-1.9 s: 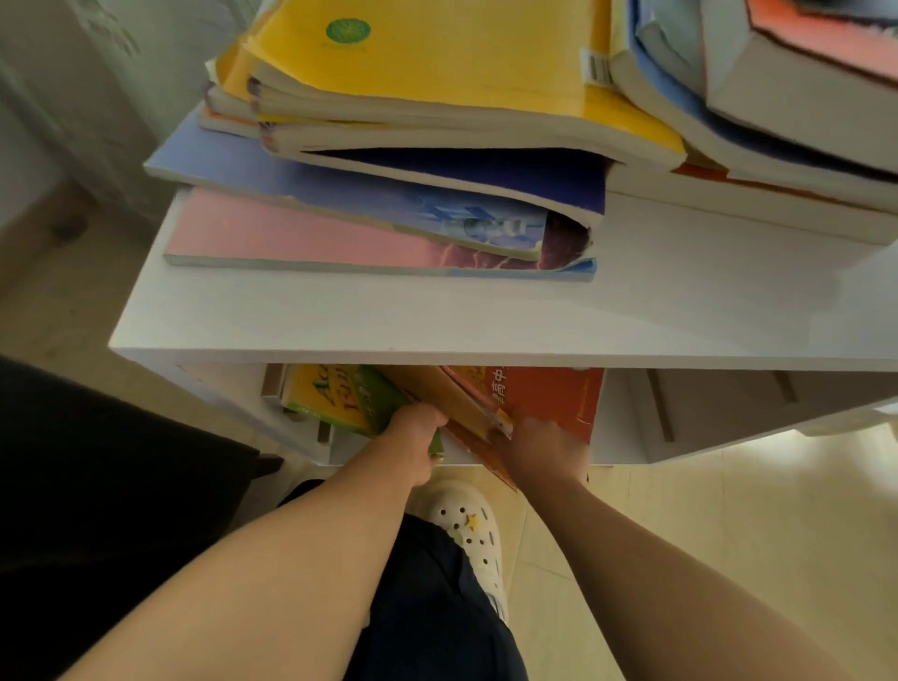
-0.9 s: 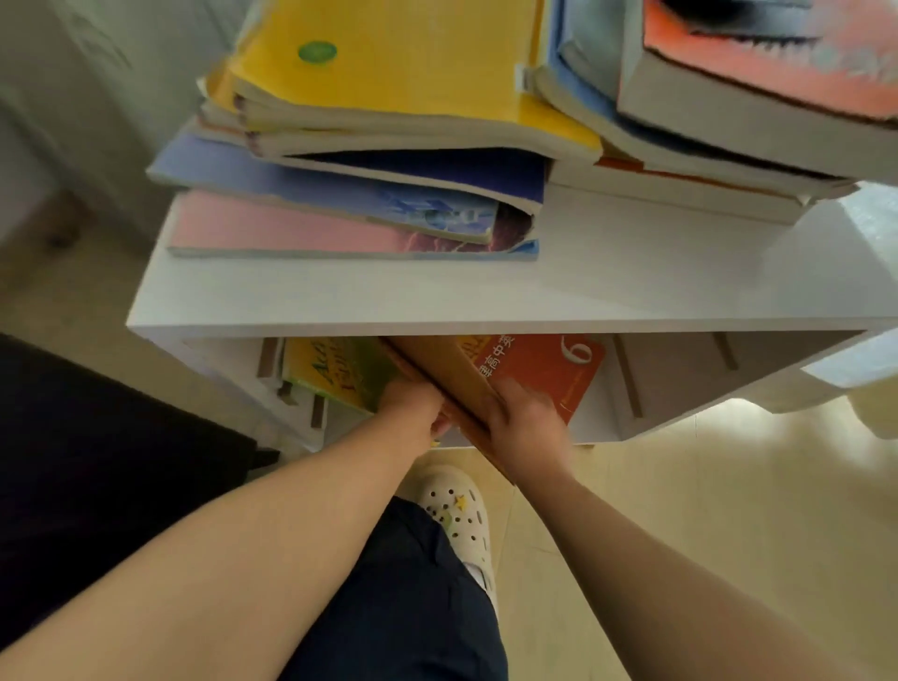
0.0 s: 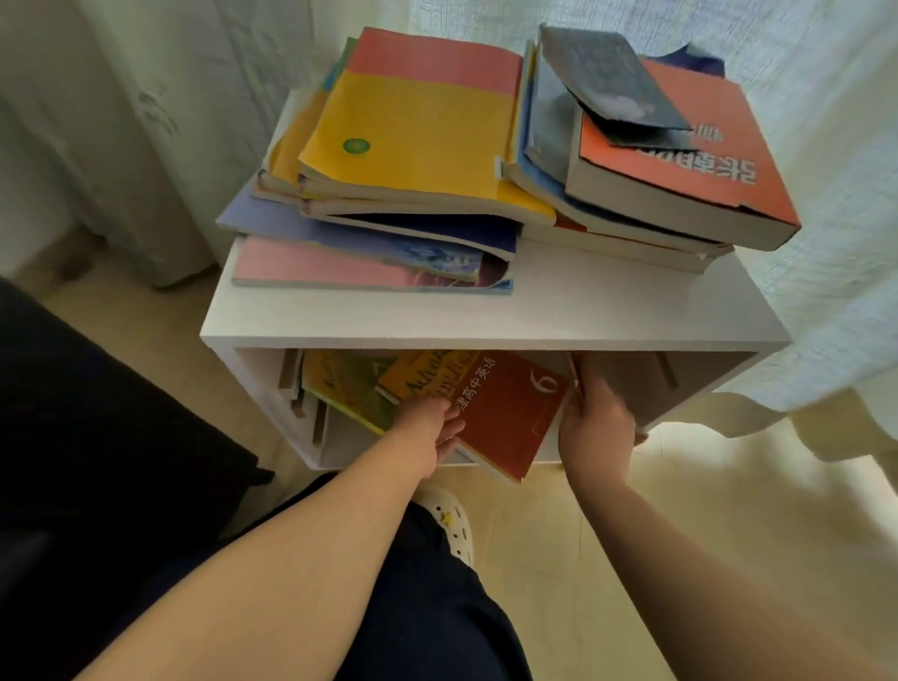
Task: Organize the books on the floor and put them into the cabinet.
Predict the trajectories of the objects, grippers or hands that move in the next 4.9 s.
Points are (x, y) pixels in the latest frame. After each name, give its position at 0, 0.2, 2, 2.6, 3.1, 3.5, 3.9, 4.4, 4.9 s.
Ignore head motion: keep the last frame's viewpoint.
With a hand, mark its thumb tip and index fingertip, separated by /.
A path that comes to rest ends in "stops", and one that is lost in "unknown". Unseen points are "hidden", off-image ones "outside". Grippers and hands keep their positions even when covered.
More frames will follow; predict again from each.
bunch of thin brown booklets: (606, 386) (515, 388) (519, 408) (488, 400) (507, 404) (494, 395) (455, 382) (433, 384) (428, 391)
dark red and yellow English textbook 9: (488, 407) (415, 378) (460, 433) (434, 414) (458, 404) (460, 392) (438, 381) (384, 376) (414, 427)
green and yellow English textbook: (351, 388) (351, 388) (351, 388) (351, 388) (406, 422) (432, 416) (410, 389) (365, 372) (327, 372)
left hand: (447, 405)/(457, 403) (443, 408)/(455, 407) (460, 391)/(433, 403) (404, 377)/(415, 404) (378, 406)/(381, 409) (414, 366)/(417, 357) (439, 384)/(417, 357) (411, 377)/(372, 364) (397, 377)/(385, 379)
right hand: (584, 395)/(575, 360) (493, 442)/(478, 396) (525, 453)/(504, 410) (464, 431)/(458, 410) (456, 423)/(458, 401) (453, 412)/(455, 393) (423, 397)/(436, 369) (393, 421)/(400, 387) (438, 388)/(425, 389)

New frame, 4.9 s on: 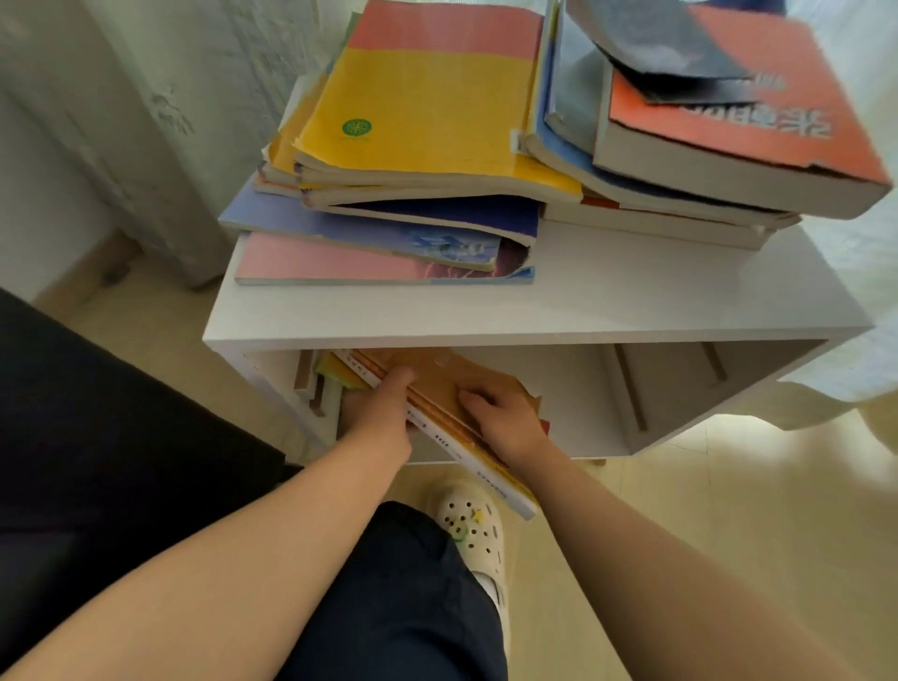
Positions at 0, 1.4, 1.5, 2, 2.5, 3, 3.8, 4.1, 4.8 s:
bunch of thin brown booklets: (452, 389) hidden hidden (179, 28) (180, 94) (140, 71) (311, 542) (432, 547) (426, 410)
dark red and yellow English textbook 9: (438, 428) (403, 509) (417, 422) hidden outside outside (263, 213) (416, 431) (381, 374)
green and yellow English textbook: (344, 372) hidden hidden hidden hidden hidden hidden (377, 415) (328, 378)

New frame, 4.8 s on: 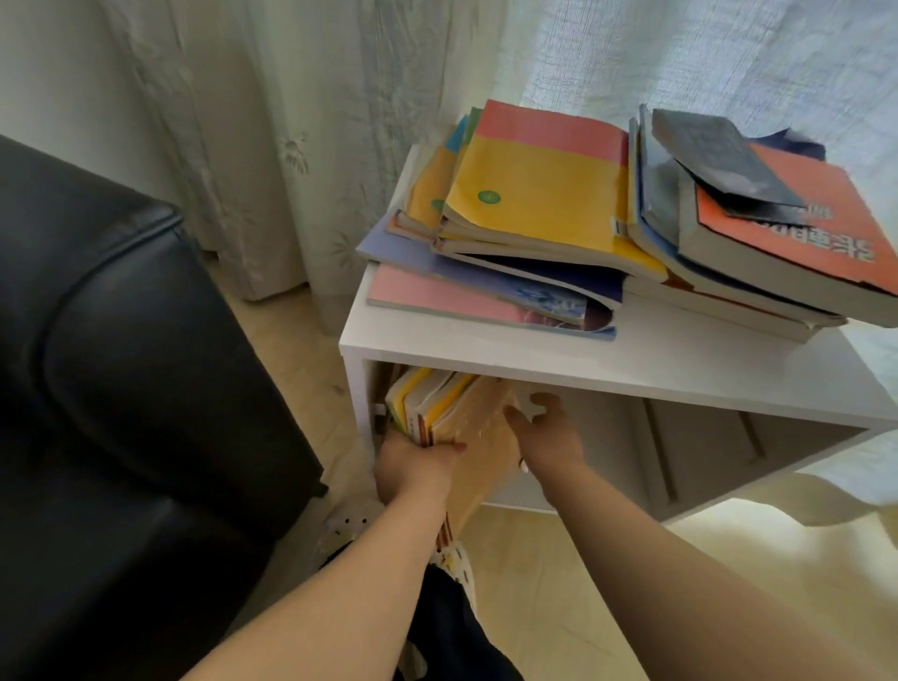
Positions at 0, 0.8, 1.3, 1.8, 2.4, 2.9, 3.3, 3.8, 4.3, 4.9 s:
bunch of thin brown booklets: (480, 442) (458, 417) (461, 416) (457, 418) (448, 408) (448, 405) (447, 408) (452, 403) (454, 404) (515, 446)
dark red and yellow English textbook 9: (443, 403) (410, 408) (424, 421) (429, 441) (428, 435) (422, 424) (421, 425) (424, 419) (426, 423) (429, 433)
green and yellow English textbook: (410, 397) (380, 406) (404, 420) (415, 443) (413, 440) (422, 473) (413, 465) (419, 470) (417, 474) (414, 479)
left hand: (462, 437)/(428, 434) (446, 417)/(394, 426) (438, 435)/(420, 427) (419, 368)/(424, 416) (415, 366)/(424, 405) (431, 401)/(425, 388) (401, 424)/(410, 358) (403, 428)/(410, 357) (434, 428)/(419, 354) (438, 440)/(430, 383)
right hand: (506, 402)/(529, 393) (434, 497)/(466, 448) (411, 460)/(438, 424) (426, 463)/(440, 442) (418, 457)/(435, 432) (441, 456)/(444, 419) (426, 455)/(435, 418) (421, 446)/(429, 409) (425, 442)/(442, 411) (455, 443)/(467, 419)

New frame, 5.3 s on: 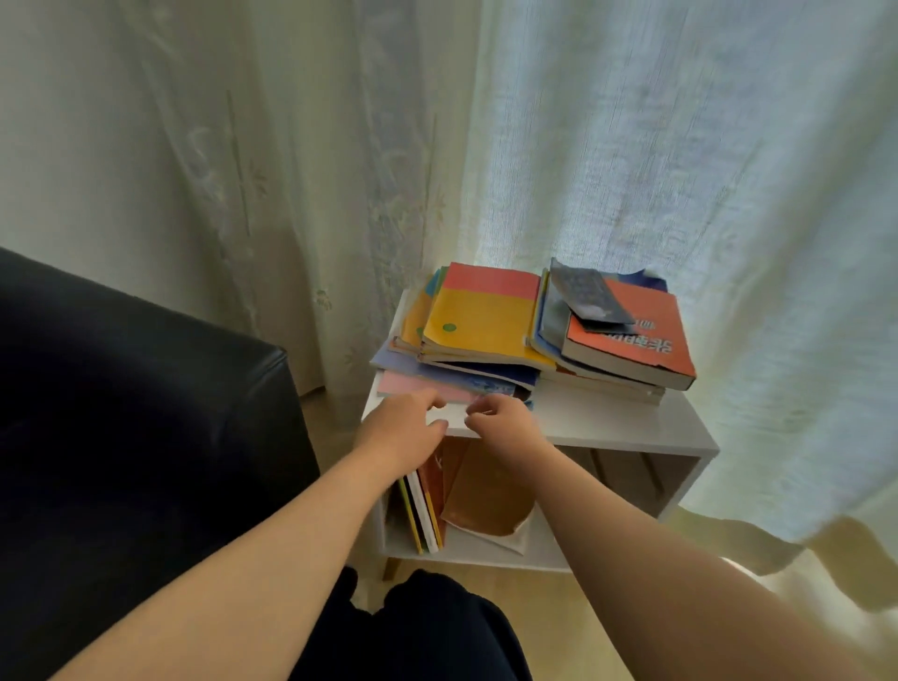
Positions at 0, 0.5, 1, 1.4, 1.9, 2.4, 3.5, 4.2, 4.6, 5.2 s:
red and yellow English textbook 11: (484, 312) (484, 312) (488, 302) (476, 302) (436, 216) (582, 239) (602, 302) (565, 248) (565, 248) (559, 245)
green and yellow English textbook 8: (470, 358) (470, 358) (470, 358) (470, 358) (470, 358) (470, 358) (495, 285) (616, 278) (611, 285) (602, 291)
left hand: (445, 411)/(446, 393) (463, 319)/(459, 301) (471, 323)/(455, 306) (430, 273)/(443, 302) (413, 241)/(413, 234) (545, 222)/(534, 223) (460, 292)/(452, 297) (592, 304)/(593, 315) (532, 303)/(528, 308) (550, 286)/(536, 287)
right hand: (466, 415)/(461, 407) (487, 344)/(488, 305) (476, 353)/(486, 319) (478, 316)/(479, 323) (475, 225)/(462, 226) (631, 260)/(643, 251) (563, 317)/(568, 305) (658, 279)/(664, 282) (607, 311)/(610, 300) (605, 318)/(611, 312)

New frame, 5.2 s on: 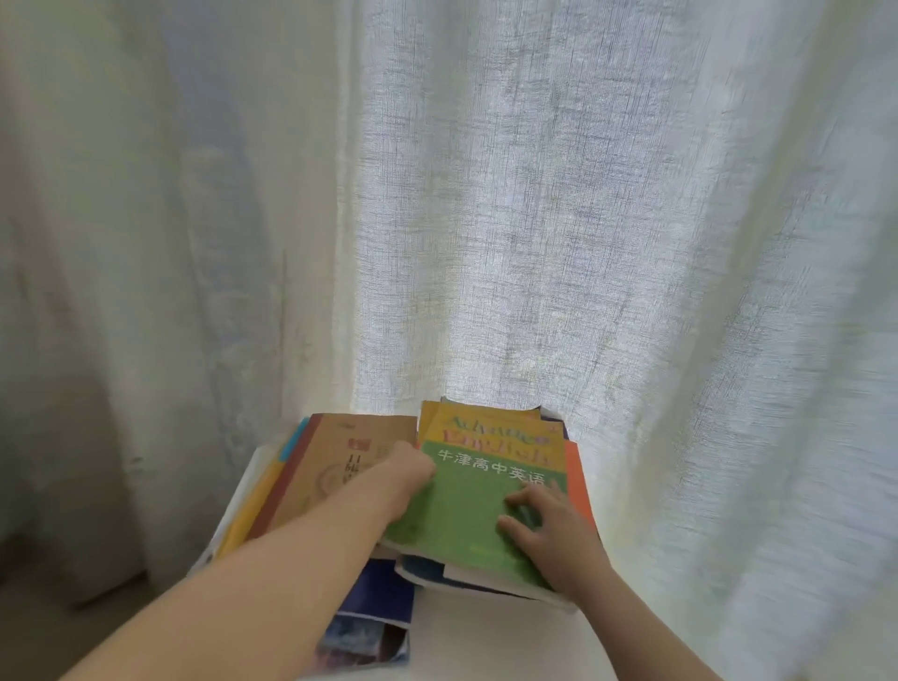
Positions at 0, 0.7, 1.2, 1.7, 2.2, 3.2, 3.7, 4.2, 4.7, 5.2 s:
red and yellow English textbook 11: (434, 416) (485, 291) (146, 621) outside outside outside outside outside outside outside
green and yellow English textbook 8: (484, 491) (530, 427) outside outside outside outside outside outside outside outside
left hand: (429, 463)/(416, 458) (468, 409)/(450, 372) outside/(304, 642) outside outside outside outside outside outside outside
right hand: (496, 511)/(504, 494) (542, 433)/(582, 415) outside/(488, 632) outside outside outside outside outside outside outside

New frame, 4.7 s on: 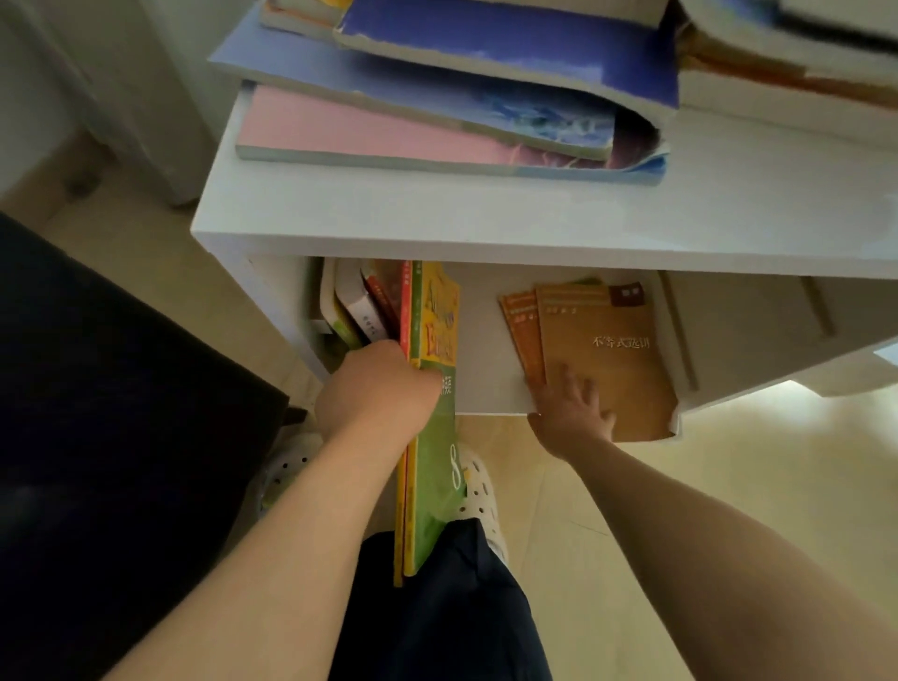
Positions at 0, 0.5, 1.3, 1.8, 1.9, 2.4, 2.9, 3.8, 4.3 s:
red and yellow English textbook 11: (406, 330) (401, 324) (522, 444) (495, 383) (490, 372) (467, 319) (420, 314) (423, 370) (423, 366)
green and yellow English textbook 8: (432, 414) (438, 399) (525, 368) (457, 324) (465, 317) (495, 321) (449, 310) (429, 315) (424, 318)
left hand: (431, 362)/(425, 380) (450, 334)/(449, 344) (443, 309)/(424, 300) (424, 260)/(405, 272) (442, 254)/(442, 276) (394, 309)/(387, 239) (385, 320)/(384, 234) (412, 305)/(396, 254) (399, 314)/(400, 281)
right hand: (533, 413)/(528, 369) (501, 368)/(525, 371) (601, 354)/(605, 360) (433, 363)/(467, 281) (448, 339)/(478, 273) (460, 335)/(470, 319) (407, 329)/(422, 285) (422, 356)/(422, 288) (419, 375)/(419, 305)

